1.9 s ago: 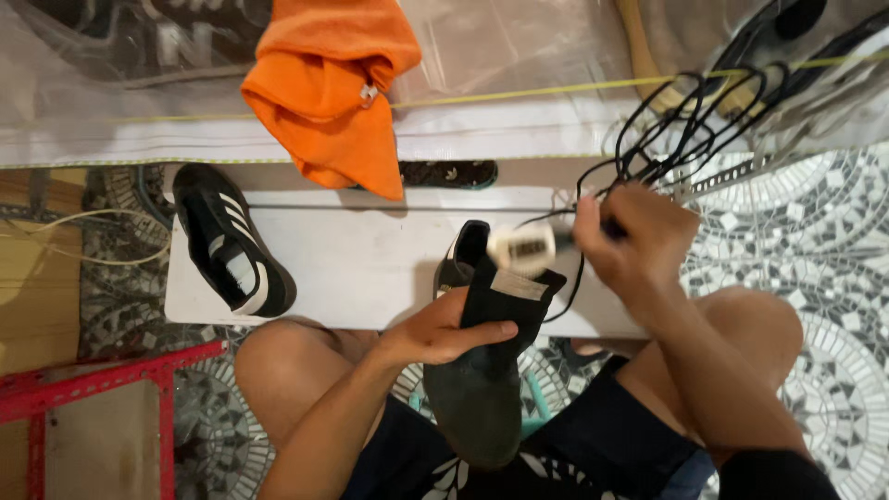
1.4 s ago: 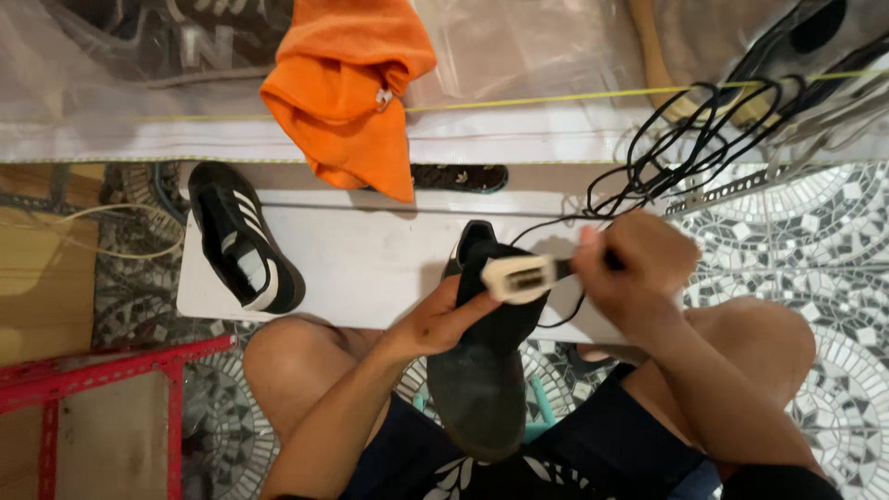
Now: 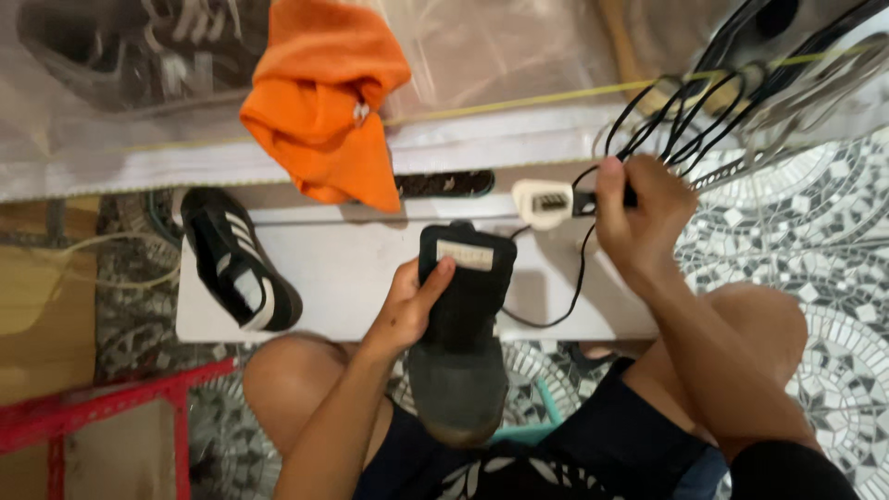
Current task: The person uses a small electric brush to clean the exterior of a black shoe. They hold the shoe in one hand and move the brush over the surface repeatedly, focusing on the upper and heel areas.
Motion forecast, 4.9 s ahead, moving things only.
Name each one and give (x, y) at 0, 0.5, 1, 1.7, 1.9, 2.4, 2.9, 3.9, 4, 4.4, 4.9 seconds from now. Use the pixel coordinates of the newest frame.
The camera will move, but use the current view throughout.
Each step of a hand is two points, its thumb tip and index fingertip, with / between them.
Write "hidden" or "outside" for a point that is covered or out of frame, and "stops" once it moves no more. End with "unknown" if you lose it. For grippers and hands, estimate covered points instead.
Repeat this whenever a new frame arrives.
black sneaker with white stripes: (460, 333) (471, 320) (473, 277) (476, 290) (465, 301) (468, 299) (467, 296) (478, 312) (478, 310) (497, 299) (485, 330)
small brush with white head and dark handle: (571, 203) (573, 204) (584, 172) (546, 229) (518, 270) (510, 297) (503, 268) (535, 273) (545, 223) (523, 258) (515, 289)
left hand: (456, 248)/(459, 282) (478, 289)/(476, 291) (456, 270)/(471, 265) (453, 265)/(477, 255) (453, 252)/(459, 295) (443, 260)/(451, 290) (437, 238)/(449, 254) (463, 267)/(462, 294) (466, 269)/(464, 293) (463, 254)/(487, 275) (455, 268)/(474, 288)
right hand: (609, 161)/(622, 203) (513, 239)/(531, 239) (547, 211)/(554, 189) (579, 182)/(599, 209) (539, 230)/(573, 252) (519, 255)/(547, 267) (521, 231)/(557, 247) (545, 234)/(592, 250) (567, 185)/(596, 210) (535, 221)/(576, 241) (535, 268)/(578, 263)

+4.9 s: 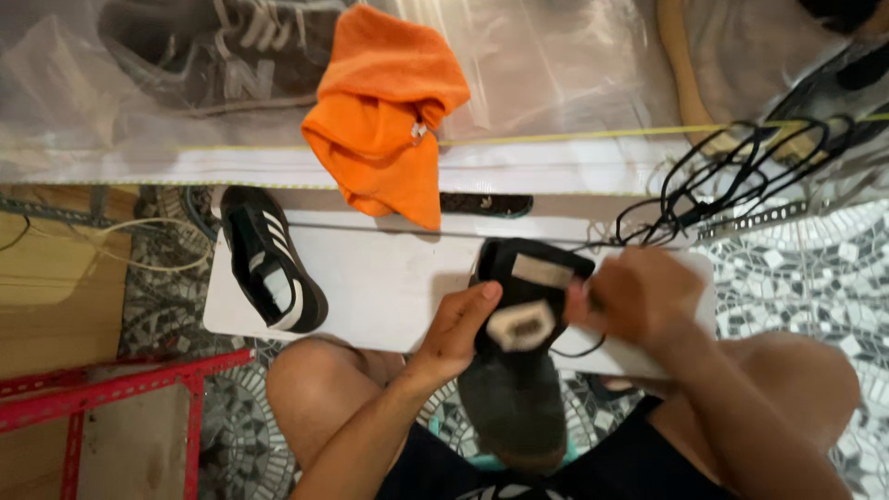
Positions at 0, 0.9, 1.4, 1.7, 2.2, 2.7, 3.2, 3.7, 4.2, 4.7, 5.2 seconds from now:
black sneaker with white stripes: (514, 358) (515, 377) (523, 389) (525, 393) (514, 363) (527, 370) (526, 360) (500, 360) (496, 353) (498, 355) (508, 378)
small brush with white head and dark handle: (547, 318) (565, 295) (566, 289) (558, 345) (579, 299) (581, 263) (559, 307) (595, 234) (569, 319) (540, 360) (535, 339)
left hand: (487, 292)/(505, 314) (530, 368)/(538, 309) (545, 371)/(552, 328) (545, 378)/(544, 344) (529, 314)/(524, 306) (529, 329)/(539, 309) (523, 315)/(525, 312) (502, 287)/(502, 296) (496, 280)/(495, 281) (507, 300)/(509, 298) (535, 356)/(530, 339)
right hand: (571, 300)/(616, 298) (596, 250)/(638, 285) (576, 250)/(622, 270) (572, 297)/(627, 318) (608, 256)/(640, 299) (624, 225)/(652, 274) (594, 275)/(621, 297) (633, 196)/(646, 251) (607, 266)/(635, 292) (562, 324)/(603, 339) (550, 297)/(591, 321)

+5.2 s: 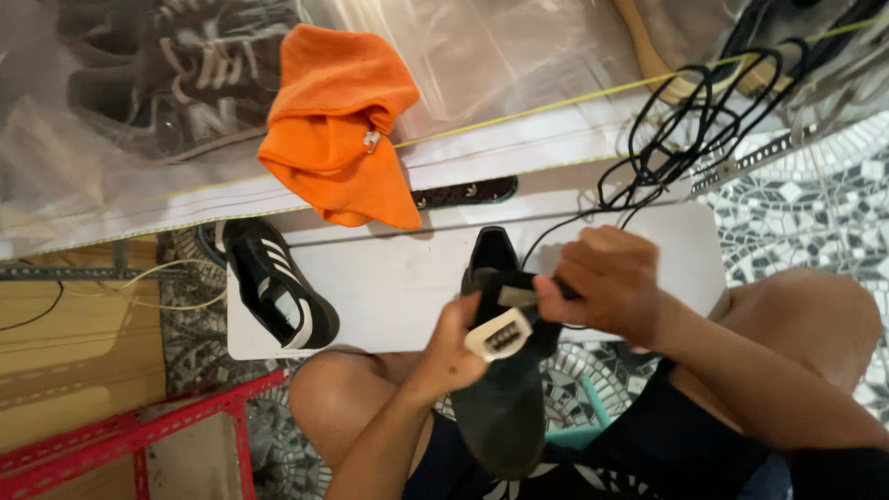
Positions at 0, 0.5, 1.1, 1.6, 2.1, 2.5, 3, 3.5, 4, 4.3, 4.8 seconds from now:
black sneaker with white stripes: (500, 364) (509, 358) (492, 355) (479, 355) (483, 355) (484, 359) (473, 362) (486, 365) (486, 383) (503, 367) (519, 362)
small brush with white head and dark handle: (524, 322) (526, 309) (568, 252) (538, 272) (534, 271) (528, 308) (552, 253) (529, 308) (509, 349) (531, 298) (526, 307)
left hand: (522, 339)/(518, 323) (523, 327)/(524, 327) (497, 301)/(494, 309) (475, 293)/(484, 276) (472, 274)/(472, 285) (481, 273)/(481, 286) (473, 262)/(474, 285) (469, 261)/(481, 300) (476, 273)/(488, 322) (483, 273)/(494, 326) (479, 272)/(495, 305)
right hand: (532, 279)/(578, 296) (533, 291)/(580, 290) (598, 208)/(633, 240) (559, 223)/(587, 252) (567, 237)/(590, 253) (545, 253)/(581, 270) (566, 217)/(605, 230) (545, 267)/(587, 273) (515, 308)/(556, 313) (548, 266)/(591, 271) (542, 271)/(579, 280)

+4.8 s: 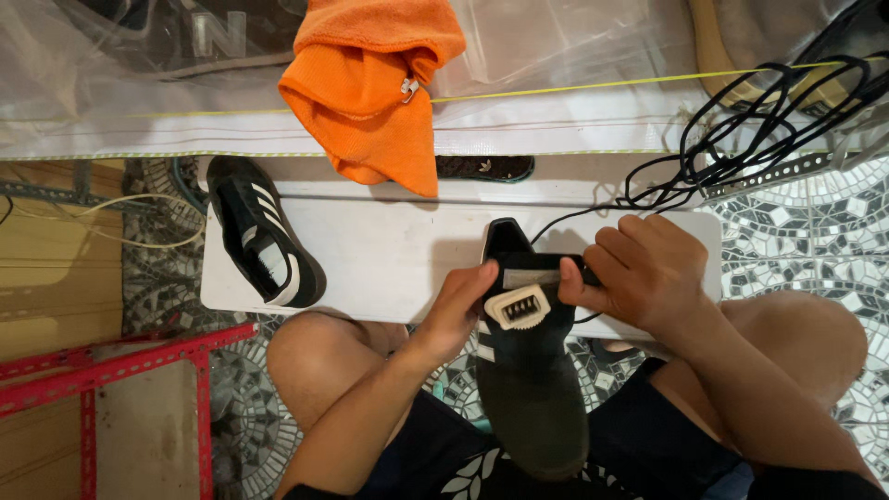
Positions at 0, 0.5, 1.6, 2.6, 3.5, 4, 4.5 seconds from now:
black sneaker with white stripes: (529, 354) (541, 345) (544, 338) (497, 309) (499, 325) (469, 326) (442, 350)
small brush with white head and dark handle: (546, 299) (552, 298) (609, 251) (548, 305) (561, 291) (593, 221) (495, 284)
left hand: (498, 255)/(511, 292) (519, 318)/(530, 265) (537, 317)/(536, 278) (493, 281)/(489, 234) (495, 279)/(500, 242) (434, 293)/(439, 275) (396, 336)/(399, 363)
right hand: (570, 263)/(606, 277) (573, 254)/(624, 276) (662, 206)/(689, 259) (582, 266)/(608, 280) (587, 262)/(629, 269) (612, 191)/(616, 235) (496, 308)/(517, 283)

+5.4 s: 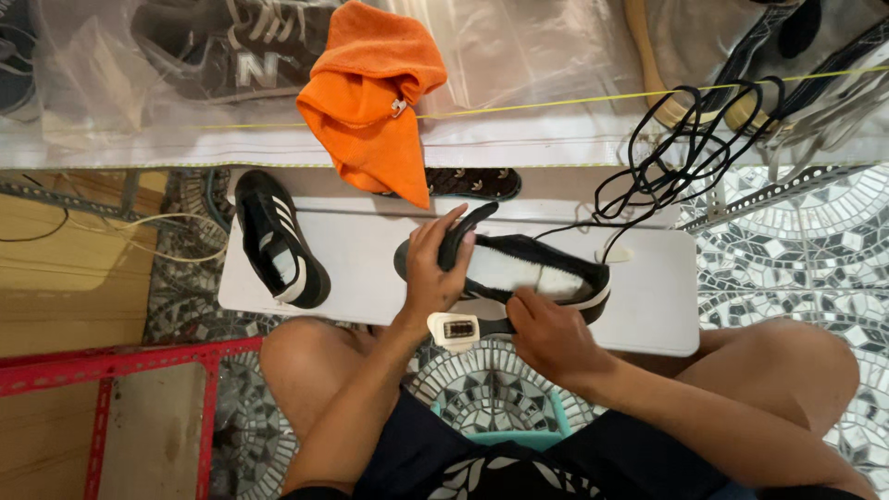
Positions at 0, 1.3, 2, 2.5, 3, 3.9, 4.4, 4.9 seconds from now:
black sneaker with white stripes: (503, 269) (480, 303) (496, 338) (497, 350) (501, 351) (494, 333) stops
small brush with white head and dark handle: (478, 328) (455, 354) (456, 438) (536, 291) (531, 290) (569, 324) (586, 201) (555, 328)
left hand: (472, 236)/(464, 207) (448, 228)/(450, 241) (491, 262)/(500, 279) (494, 257)/(505, 267) (500, 267)/(512, 272) (492, 259)/(498, 274) (498, 252)/(491, 285) (496, 252)/(489, 286)
right hand: (519, 325)/(512, 308) (477, 359)/(488, 351) (463, 413)/(496, 407) (537, 245)/(563, 255) (544, 252)/(558, 270) (627, 274)/(632, 272) (626, 219)/(644, 242) (597, 268)/(622, 281)

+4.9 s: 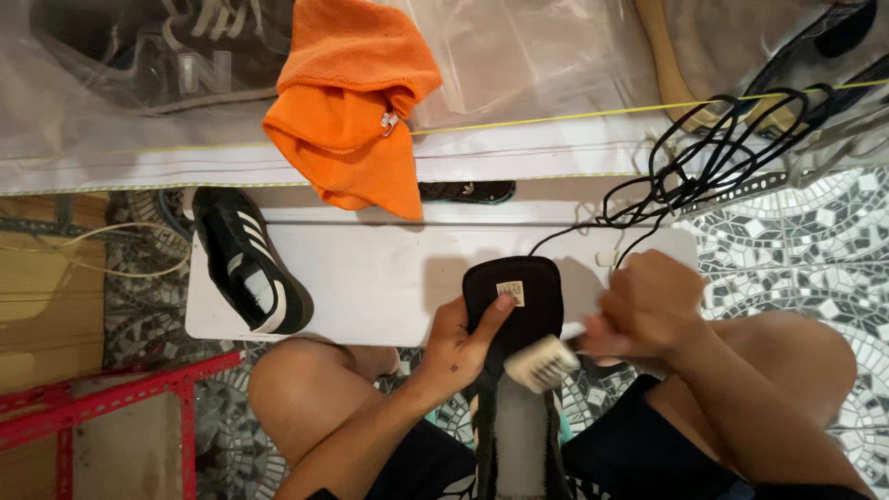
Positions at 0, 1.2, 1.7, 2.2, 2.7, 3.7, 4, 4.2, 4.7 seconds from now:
black sneaker with white stripes: (517, 378) (566, 408) (561, 403) (531, 380) (524, 374) (524, 379) (534, 380) (537, 381) (519, 384)
small brush with white head and dark handle: (567, 351) (570, 295) (573, 233) (573, 230) (592, 278) (600, 300) (611, 233) (569, 361) (573, 374)
left hand: (510, 290)/(504, 328) (578, 328)/(574, 330) (570, 319)/(563, 340) (533, 308)/(535, 294) (521, 309)/(526, 289) (523, 312)/(529, 297) (529, 309)/(535, 308) (531, 305)/(536, 311) (525, 296)/(523, 324)
right hand: (608, 286)/(635, 298) (585, 244)/(622, 272) (583, 212)/(616, 230) (592, 202)/(630, 237) (609, 226)/(648, 262) (629, 243)/(665, 273) (639, 211)/(679, 246) (592, 308)/(614, 305) (582, 337)/(624, 332)

